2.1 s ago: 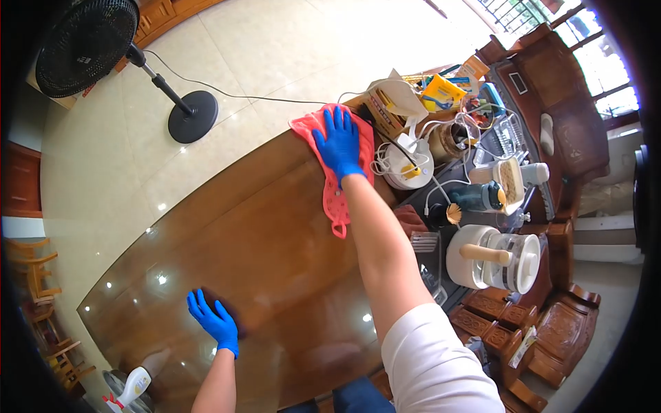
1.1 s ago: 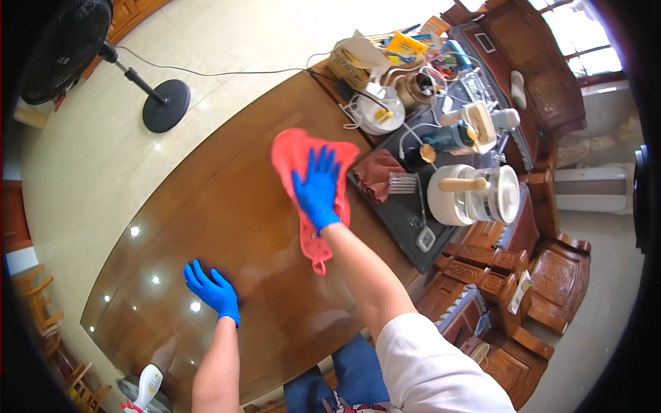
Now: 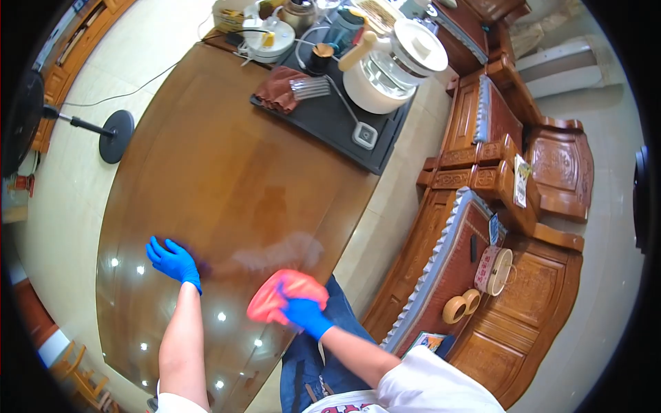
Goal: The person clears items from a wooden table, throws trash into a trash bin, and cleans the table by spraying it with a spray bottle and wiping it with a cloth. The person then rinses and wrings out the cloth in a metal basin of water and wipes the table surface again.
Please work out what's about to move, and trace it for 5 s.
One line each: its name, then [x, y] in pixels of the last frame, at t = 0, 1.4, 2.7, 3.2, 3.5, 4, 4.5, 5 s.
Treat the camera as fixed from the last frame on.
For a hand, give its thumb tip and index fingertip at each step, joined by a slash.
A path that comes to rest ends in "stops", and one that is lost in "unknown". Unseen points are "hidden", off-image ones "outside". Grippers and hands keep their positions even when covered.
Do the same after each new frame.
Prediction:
pink-red cleaning cloth: [286, 296] [310, 222] hidden hidden [189, 200] [214, 304] [125, 234] [203, 79]
right hand: [291, 297]/[289, 280] [298, 219]/[290, 214] unknown

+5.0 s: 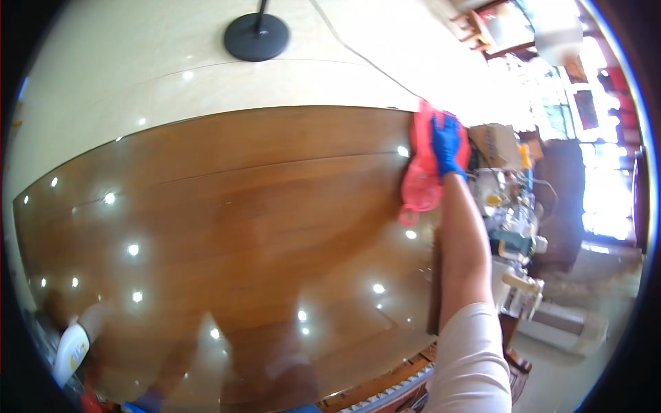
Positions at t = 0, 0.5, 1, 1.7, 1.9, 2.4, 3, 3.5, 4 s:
pink-red cleaning cloth: [434, 155] [163, 180] [67, 231] [118, 392] [161, 403] [182, 405] [288, 398] [196, 389] [345, 369]
left hand: [124, 393]/[139, 380] [126, 403]/[126, 386] [126, 403]/[132, 390] [128, 404]/[134, 387] outside/[145, 405] outside outside outside unknown
right hand: [433, 121]/[445, 114] [129, 135]/[139, 130] [61, 232]/[51, 208] [119, 397]/[105, 385] [170, 410]/[153, 398] [175, 407]/[172, 395] [291, 401]/[285, 393] [167, 379]/[167, 365] [340, 369]/[349, 357]

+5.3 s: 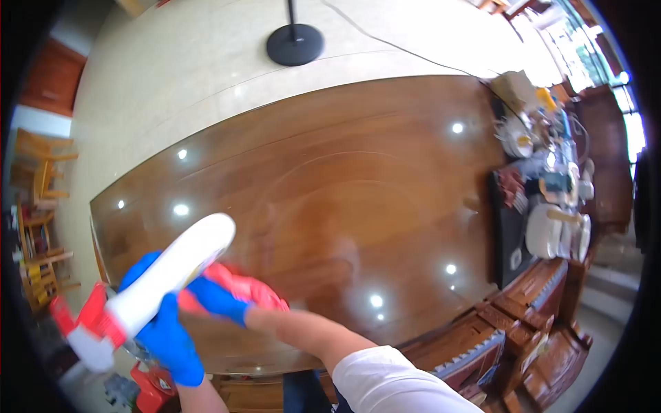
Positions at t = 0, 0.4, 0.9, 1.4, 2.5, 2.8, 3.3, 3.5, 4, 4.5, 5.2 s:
pink-red cleaning cloth: [231, 291] [456, 252] [375, 335] [185, 242] [231, 342] [199, 366] [197, 361] [180, 362] [177, 363] [181, 331] [169, 355]
white spray bottle with red trigger: [160, 281] [374, 197] [431, 217] [413, 222] stops
metal basin of soapy water: [128, 322] [128, 322] [128, 322] [128, 322] [139, 317] [140, 316] [166, 314] [193, 315] [219, 315] [226, 320] [226, 320]
left hand: [172, 290]/[143, 264] [409, 222]/[392, 192] [411, 265]/[391, 219] [143, 371]/[140, 372] [148, 351]/[147, 343] [144, 350]/[142, 339] [163, 348]/[162, 330] [184, 347]/[185, 330] [203, 345]/[204, 324] [161, 356]/[155, 333] [168, 381]/[163, 379]
right hand: [212, 276]/[209, 269] [447, 257]/[454, 239] [353, 331]/[368, 317] [169, 225]/[166, 205] [222, 344]/[221, 331] [197, 378]/[184, 367] [196, 374]/[188, 364] [186, 377]/[174, 364] [181, 379]/[168, 364] [176, 322]/[175, 310] [168, 351]/[156, 341]

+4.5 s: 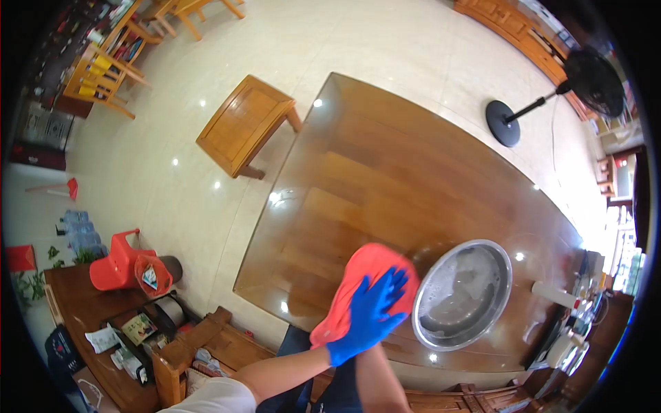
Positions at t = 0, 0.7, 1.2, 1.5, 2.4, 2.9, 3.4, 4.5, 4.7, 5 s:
pink-red cleaning cloth: [370, 287] [320, 303] [259, 240] [281, 303] [362, 105] [282, 184] [260, 286] [382, 350] [452, 369] [473, 374]
left hand: [395, 314]/[385, 281] [229, 315]/[215, 306] [226, 327]/[215, 320] [223, 308]/[213, 301] [220, 270]/[221, 265] [218, 273]/[217, 268] [215, 311]/[211, 304] [457, 382]/[466, 379] [487, 366]/[494, 363] [498, 358]/[504, 357]
right hand: [366, 274]/[390, 264] [308, 295]/[305, 276] [233, 246]/[235, 221] [270, 317]/[259, 303] [338, 75]/[348, 73] [267, 180]/[267, 174] [243, 302]/[231, 290] [381, 348]/[389, 352] [454, 366]/[458, 369] [475, 371]/[478, 372]

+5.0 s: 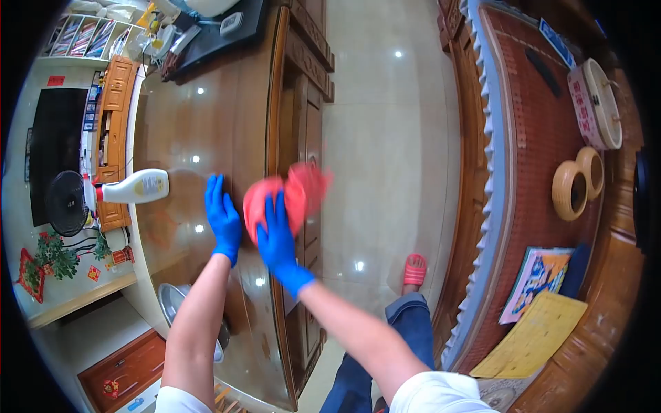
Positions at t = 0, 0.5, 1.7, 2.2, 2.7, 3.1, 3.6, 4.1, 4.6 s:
pink-red cleaning cloth: [281, 203] [271, 46] [279, 155] [276, 233] [274, 323] [280, 383] [243, 394] [271, 409] [224, 381]
left hand: [225, 195]/[221, 177] [223, 191]/[219, 173] [226, 191]/[222, 172] [227, 191]/[223, 176] [264, 365]/[254, 353] [271, 411]/[272, 406] outside outside outside
right hand: [258, 229]/[269, 201] [263, 51]/[280, 30] [255, 167]/[269, 140] [252, 240]/[269, 211] [264, 330]/[278, 311] [285, 394]/[274, 385] [242, 397]/[239, 395] [277, 411]/[266, 406] [213, 375]/[202, 370]

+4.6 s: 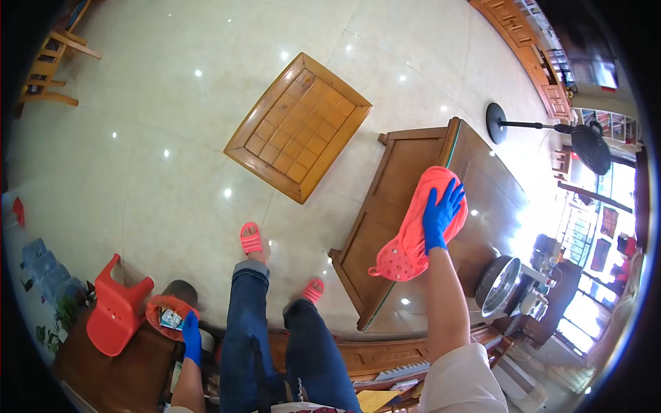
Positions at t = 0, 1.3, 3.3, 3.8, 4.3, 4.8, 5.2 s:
pink-red cleaning cloth: [426, 222] [471, 143] [536, 216] [539, 222] [542, 226] [520, 190] [490, 160]
left hand: [195, 318]/[195, 313] [227, 81]/[216, 84] [514, 63]/[507, 57] unknown
right hand: [432, 190]/[454, 181] [462, 123]/[460, 114] [537, 212]/[544, 222] unknown

